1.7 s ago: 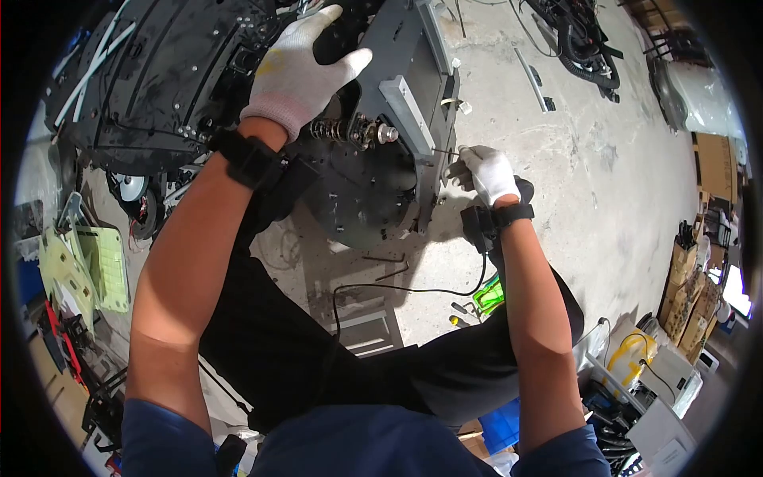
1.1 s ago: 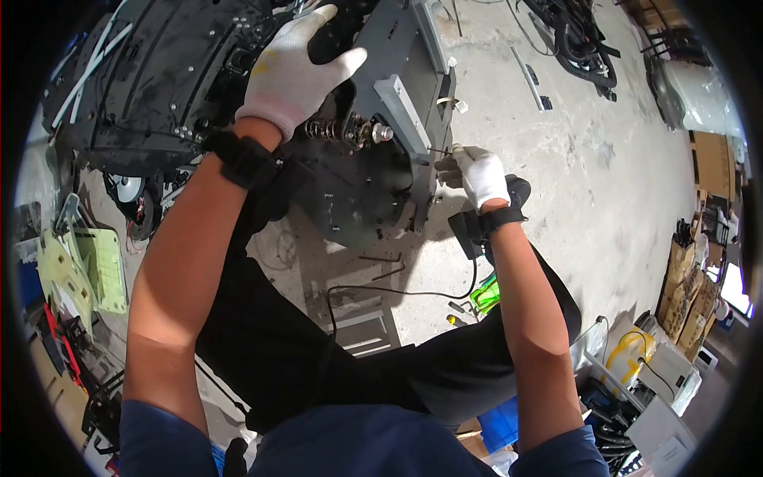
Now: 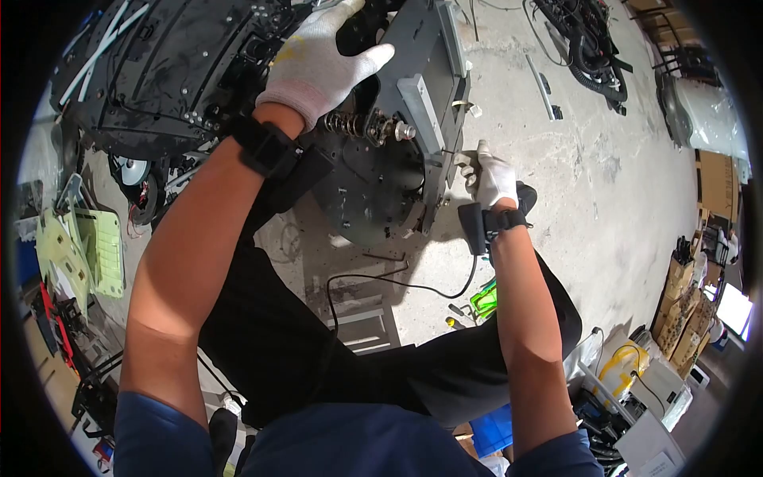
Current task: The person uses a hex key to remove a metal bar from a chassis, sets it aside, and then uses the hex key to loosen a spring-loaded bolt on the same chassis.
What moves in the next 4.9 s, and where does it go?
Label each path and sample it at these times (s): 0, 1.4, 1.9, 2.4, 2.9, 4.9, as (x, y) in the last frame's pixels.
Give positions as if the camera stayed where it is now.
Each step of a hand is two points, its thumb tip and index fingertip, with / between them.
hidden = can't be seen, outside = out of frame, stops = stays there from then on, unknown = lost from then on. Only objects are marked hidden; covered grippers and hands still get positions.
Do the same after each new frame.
left hand: (382, 51)/(357, 5) (382, 47)/(352, 2) (383, 48)/(353, 1) (384, 50)/(356, 3) (382, 48)/(356, 2) (360, 44)/(346, 5)
right hand: (481, 140)/(461, 154) (476, 141)/(461, 152) (478, 155)/(472, 146) (474, 138)/(471, 140) (474, 152)/(464, 157) (453, 159)/(458, 161)

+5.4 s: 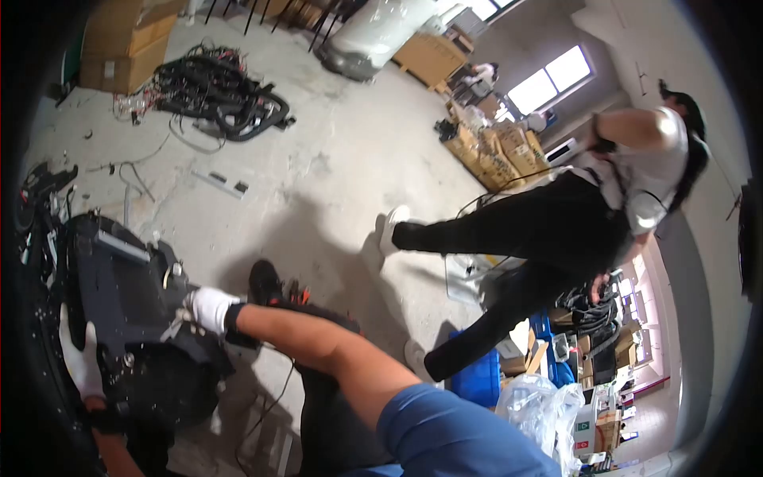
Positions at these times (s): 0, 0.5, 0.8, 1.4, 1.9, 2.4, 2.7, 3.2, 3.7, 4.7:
right hand: (178, 310)/(189, 322) (201, 333)/(204, 320) (175, 312)/(185, 313) (179, 299)/(179, 310) (193, 313)/(197, 302) (188, 297)/(193, 312) (191, 300)/(190, 322) (187, 308)/(195, 308) (189, 307)/(192, 324) (187, 302)/(196, 322)

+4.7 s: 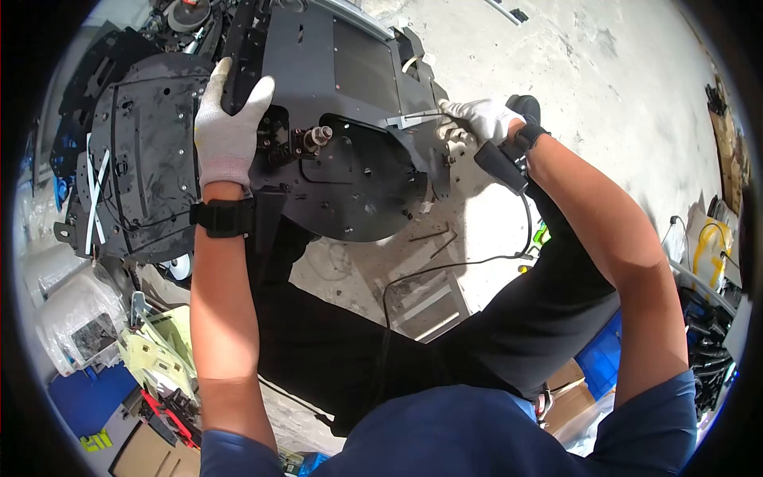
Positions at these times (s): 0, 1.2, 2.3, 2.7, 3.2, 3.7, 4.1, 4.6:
right hand: (442, 96)/(443, 124) (438, 100)/(438, 121) (438, 102)/(446, 136) (440, 108)/(436, 123) (439, 97)/(434, 119) (445, 119)/(452, 116) (438, 94)/(444, 127) (435, 84)/(437, 89)

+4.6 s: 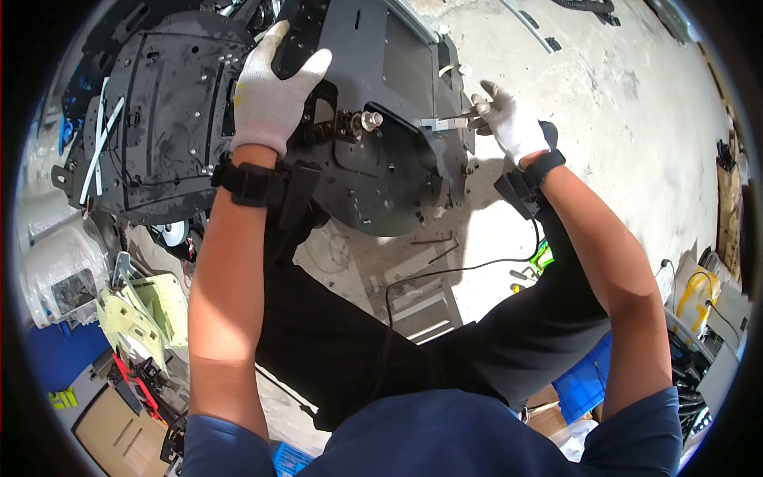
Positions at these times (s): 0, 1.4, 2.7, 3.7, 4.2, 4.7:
right hand: (474, 97)/(474, 101) (476, 121)/(475, 130) (468, 110)/(469, 125) (472, 127)/(474, 132) (486, 106)/(476, 107) (482, 110)/(460, 142)

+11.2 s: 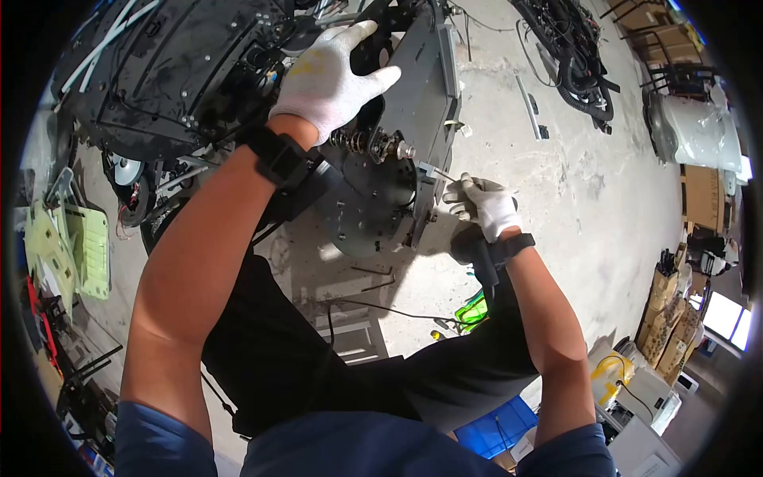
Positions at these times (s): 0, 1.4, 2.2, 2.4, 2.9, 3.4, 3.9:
left hand: (389, 69)/(365, 24) (389, 73)/(366, 27) (391, 73)/(364, 28) (390, 73)/(364, 28) (391, 64)/(369, 24) (373, 37)/outside (444, 227)/(469, 198)
right hand: (464, 177)/(453, 185) (466, 181)/(462, 191) (456, 196)/(467, 201) (458, 196)/(468, 199) (456, 197)/(464, 198) (459, 196)/(466, 197) (468, 196)/(465, 197)

